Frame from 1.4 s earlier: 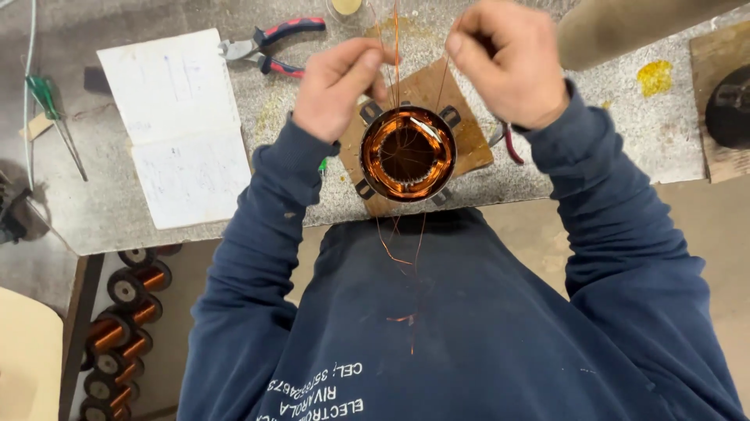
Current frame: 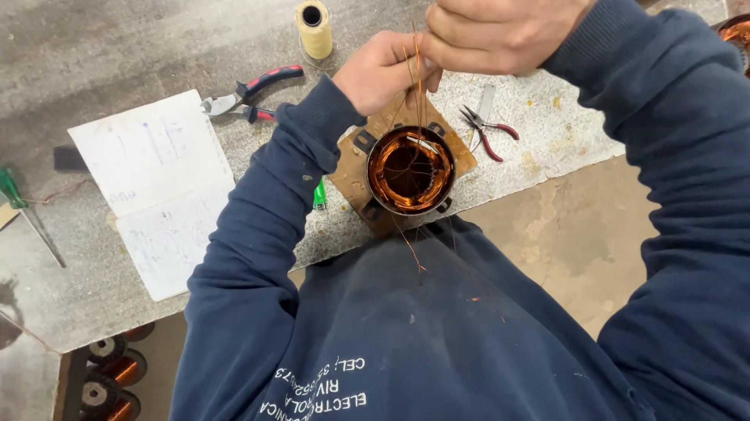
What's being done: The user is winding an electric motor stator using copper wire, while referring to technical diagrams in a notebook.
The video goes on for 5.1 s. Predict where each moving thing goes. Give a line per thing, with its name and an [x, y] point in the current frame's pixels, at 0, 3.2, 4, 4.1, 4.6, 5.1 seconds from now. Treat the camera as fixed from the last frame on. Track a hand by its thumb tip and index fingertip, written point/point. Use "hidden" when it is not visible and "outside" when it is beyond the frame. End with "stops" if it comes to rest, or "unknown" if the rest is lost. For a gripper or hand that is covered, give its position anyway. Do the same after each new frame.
bunch of copper lead wires: [418, 76] [459, 80] stops
thin lacing thread with wire needle: [423, 82] hidden [518, 155] [508, 156] [505, 162] [508, 165]
left hand: [434, 61]/[435, 81] [384, 120]/[386, 103] [378, 133]/[381, 113] [393, 135]/[392, 116] [389, 112]/[391, 113] [394, 102]/[410, 111]
right hand: [447, 40]/[422, 24] [558, 87]/[556, 80] [531, 159]/[530, 153] [521, 159]/[520, 153] [516, 166]/[514, 159] [519, 168]/[518, 161]

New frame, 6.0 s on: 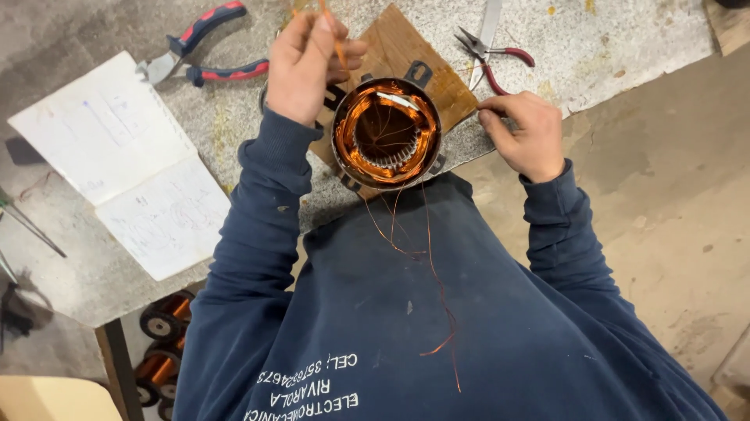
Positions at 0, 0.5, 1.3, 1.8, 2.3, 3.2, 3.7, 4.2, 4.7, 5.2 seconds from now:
bunch of copper lead wires: [336, 44] [367, 44] [327, 46] [288, 88] [251, 129] [243, 105] [238, 90] hidden hidden hidden
thin lacing thread with wire needle: [473, 109] [475, 101] [379, 140] [266, 172] [248, 162] [255, 128] [269, 125] [293, 107] [342, 112] [315, 142]
left hand: [322, 21]/[339, 36] [323, 21]/[341, 48] [296, 190]/[284, 160] [275, 192]/[265, 166] [274, 178]/[277, 168] [300, 142]/[298, 121] [272, 128]/[260, 113] [277, 158]/[239, 107] [274, 158]/[279, 134] [2, 296]/outside
right hand: [484, 113]/[485, 104] [488, 104]/[487, 95] [398, 139]/[392, 125] [271, 179]/[271, 167] [244, 175]/[256, 169] [238, 120]/[239, 104] [283, 140]/[263, 106] [304, 116]/[303, 107] [424, 67]/[417, 49] [411, 69]/[398, 70]

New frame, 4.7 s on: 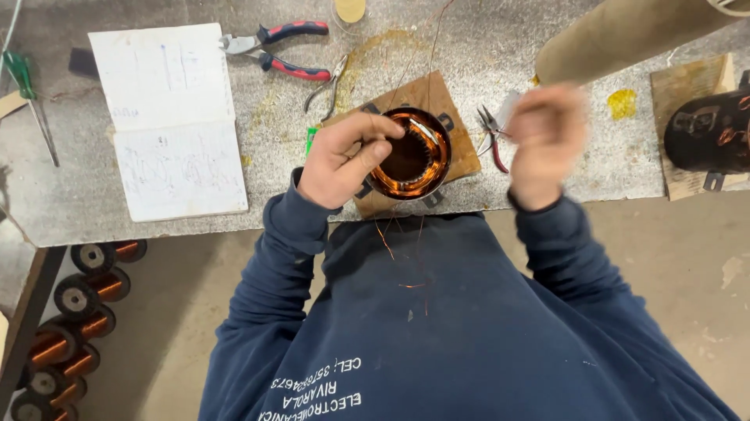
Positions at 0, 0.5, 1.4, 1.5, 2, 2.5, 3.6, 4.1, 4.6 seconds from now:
thin lacing thread with wire needle: [451, 131] [465, 129] [476, 150] [473, 156] [455, 140] [420, 136] hidden [374, 155] [418, 117]
left hand: [381, 147]/[391, 131] [178, 150]/[181, 90] [333, 139]/[343, 138] [296, 138]/[309, 138] [267, 176]/[264, 147] [387, 143]/[391, 140] [394, 193]/[379, 133] [388, 161]/[397, 153] [395, 251]/[396, 198]
right hand: [526, 120]/[525, 106] [526, 114]/[517, 112] [583, 147]/[565, 144] [688, 152]/[667, 134] [467, 140]/[469, 133] [433, 139]/[439, 138] [436, 196]/[456, 111] [382, 182]/[382, 143] [422, 118]/[412, 140]

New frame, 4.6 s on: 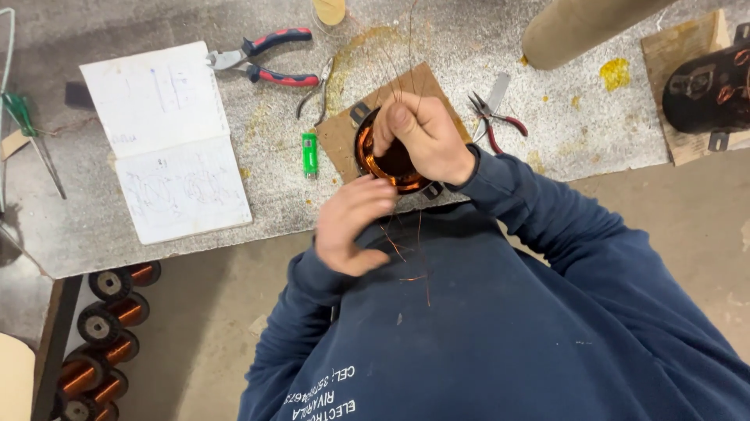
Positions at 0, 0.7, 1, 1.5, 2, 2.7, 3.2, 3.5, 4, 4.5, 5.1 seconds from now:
thin lacing thread with wire needle: [393, 111] [410, 95] [400, 143] [392, 183] [317, 228] [332, 234] [334, 247] [337, 183] [329, 144] [421, 169] [403, 196]
left hand: [384, 246]/[380, 193] [445, 256]/[448, 234] [379, 239]/[374, 215] [296, 259]/[245, 242] [322, 246]/[318, 240] [319, 234]/[308, 213] [321, 238]/[333, 233] [274, 250]/[281, 242] [267, 189]/[260, 175] [298, 207]/[290, 195] [372, 199]/[369, 190]
right hand: [395, 112]/[390, 134] [492, 1]/[464, 72] outside/[527, 30] [429, 168]/[442, 182] [347, 244]/[319, 224] [369, 247]/[336, 263] [359, 255]/[330, 266] [389, 155]/[377, 136] [350, 122]/[356, 122] [439, 168]/[442, 169] [424, 186]/[423, 192]

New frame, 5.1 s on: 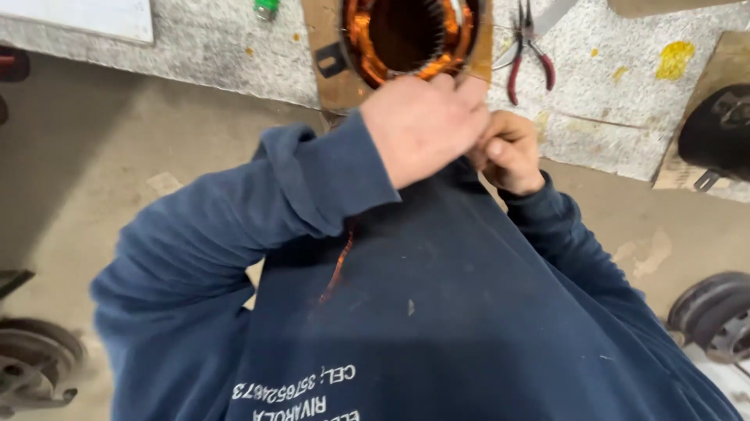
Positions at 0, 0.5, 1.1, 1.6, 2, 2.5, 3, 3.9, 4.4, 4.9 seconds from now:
thin lacing thread with wire needle: [483, 143] [437, 115] [462, 89] [448, 96] [452, 88] [445, 88] [475, 79] [430, 102] [426, 100] [464, 77]
left hand: [462, 134]/[462, 120] [424, 114]/[438, 98] [447, 103]/[446, 94] [433, 103]/[437, 97] [436, 102]/[438, 93] [424, 105]/[422, 97] [341, 66]/[336, 49] [369, 73]/[362, 66] [361, 77]/[350, 69] [343, 74]/[336, 57]
right hand: [502, 140]/[490, 144] [443, 142]/[437, 132] [470, 121]/[476, 94] [439, 131]/[434, 118] [446, 124]/[449, 103] [439, 97]/[445, 98] [516, 66]/[490, 85] [470, 91]/[465, 100] [460, 96]/[462, 98] [501, 85]/[501, 91]

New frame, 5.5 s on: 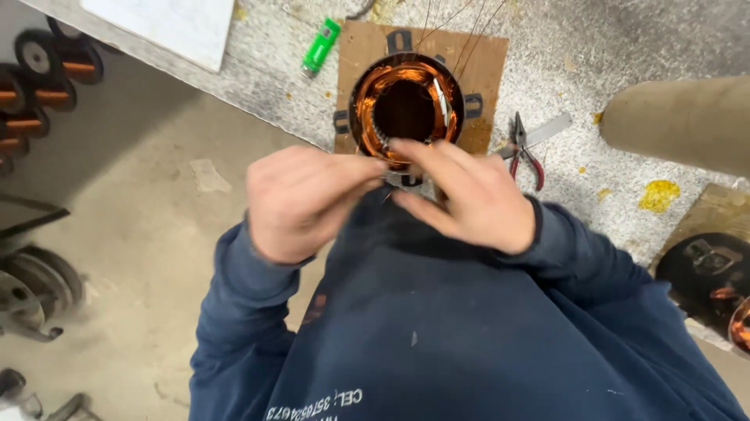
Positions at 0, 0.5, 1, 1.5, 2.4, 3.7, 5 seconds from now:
thin lacing thread with wire needle: [390, 175] [433, 187] [403, 194] [414, 200] [340, 116] [377, 162] [339, 184]
left hand: [372, 180]/[377, 166] [301, 103]/[299, 75] [305, 105]/[315, 87] [313, 103]/[323, 106] [291, 70]/[306, 58] [284, 83]/[291, 38] [291, 133]/[297, 106]
right hand: [402, 195]/[400, 146] [409, 179]/[412, 177] [388, 186]/[384, 183] [391, 189]/[387, 185] [356, 155]/[347, 140] [401, 177]/[395, 167] [366, 191]/[359, 184]

